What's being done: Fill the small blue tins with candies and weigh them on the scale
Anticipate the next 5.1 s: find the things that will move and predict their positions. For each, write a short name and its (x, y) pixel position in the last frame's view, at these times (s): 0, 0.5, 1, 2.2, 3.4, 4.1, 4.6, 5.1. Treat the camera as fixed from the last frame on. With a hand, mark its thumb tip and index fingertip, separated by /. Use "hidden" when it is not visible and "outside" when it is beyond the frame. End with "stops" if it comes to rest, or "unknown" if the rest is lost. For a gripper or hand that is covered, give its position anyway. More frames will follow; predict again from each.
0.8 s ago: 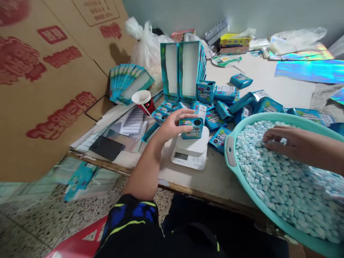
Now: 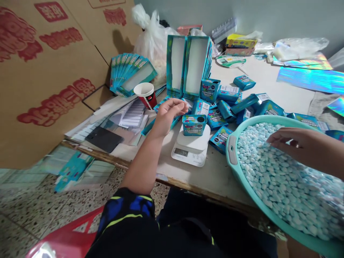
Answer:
left hand: (184, 104)/(184, 106) (186, 106)/(186, 108) (185, 105)/(184, 107) (185, 109)/(187, 111) (185, 109)/(187, 112) (192, 107)/(191, 109) (182, 102)/(185, 106) (168, 95)/(171, 97)
right hand: (271, 144)/(267, 145) (269, 144)/(266, 144) (270, 148)/(270, 150) (246, 116)/(243, 120) (247, 124)/(243, 127) (252, 157)/(246, 152) unknown

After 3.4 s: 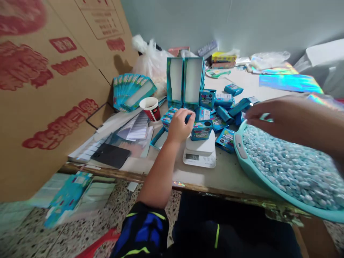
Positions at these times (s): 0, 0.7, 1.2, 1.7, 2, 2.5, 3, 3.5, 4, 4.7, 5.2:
left hand: (193, 116)/(195, 118) (199, 113)/(197, 115) (191, 110)/(192, 113) (177, 106)/(178, 107) (180, 106)/(178, 107) (180, 108)/(179, 109) (182, 110)/(180, 108) (184, 112)/(183, 109) (186, 113)/(185, 111) (187, 113)/(185, 112) (185, 110)/(183, 109)
right hand: (250, 121)/(246, 125) (259, 151)/(251, 147) unknown

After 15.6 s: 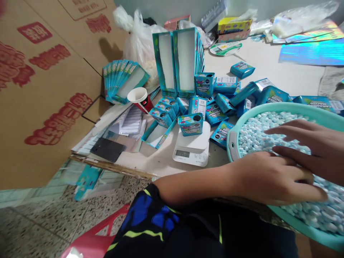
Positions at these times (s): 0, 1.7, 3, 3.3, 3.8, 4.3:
left hand: (305, 187)/(310, 198) (312, 188)/(319, 196) (199, 115)/(200, 116) (196, 105)/(197, 107) (255, 150)/(257, 147) (255, 157)/(261, 145)
right hand: (276, 149)/(262, 138) (267, 143)/(264, 144) (258, 143)/(249, 126) (252, 146)/(239, 135) (255, 147)/(253, 150) (272, 143)/(261, 145)

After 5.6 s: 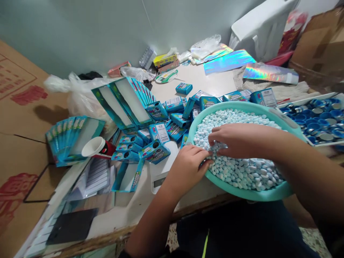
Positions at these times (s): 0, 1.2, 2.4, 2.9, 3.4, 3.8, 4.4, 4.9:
left hand: (211, 161)/(211, 158) (212, 159)/(214, 159) (145, 143)/(146, 143) (149, 145)/(150, 145) (141, 147)/(139, 146) (143, 148)/(140, 147) (142, 147)/(136, 147) (141, 149)/(143, 146)
right hand: (219, 151)/(214, 149) (219, 145)/(208, 143) (207, 165)/(195, 167) (208, 165)/(210, 170) (208, 166)/(203, 164) (208, 168)/(206, 164) (206, 169)/(205, 167) (207, 169)/(207, 167)

